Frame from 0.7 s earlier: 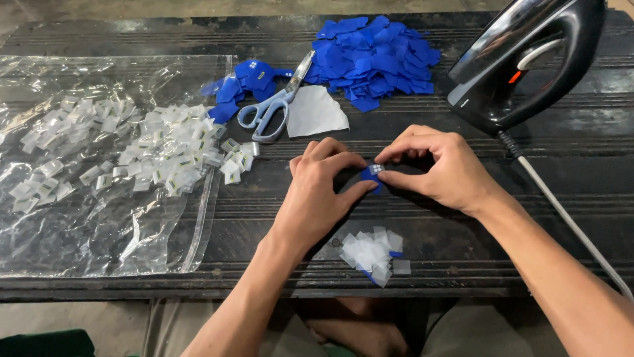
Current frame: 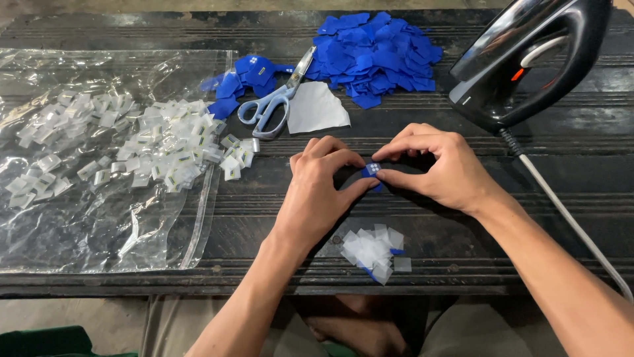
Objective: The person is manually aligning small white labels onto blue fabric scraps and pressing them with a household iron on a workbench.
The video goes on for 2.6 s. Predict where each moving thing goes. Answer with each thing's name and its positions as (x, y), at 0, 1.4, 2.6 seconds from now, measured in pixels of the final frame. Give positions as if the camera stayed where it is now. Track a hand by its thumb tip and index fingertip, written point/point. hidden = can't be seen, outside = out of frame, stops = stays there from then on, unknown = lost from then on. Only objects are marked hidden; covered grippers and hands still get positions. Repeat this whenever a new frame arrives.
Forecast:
left hand: (373, 183)/(361, 168) (372, 182)/(362, 167) (344, 147)/(339, 150)
right hand: (377, 179)/(374, 157) (375, 178)/(373, 159) (405, 130)/(400, 130)

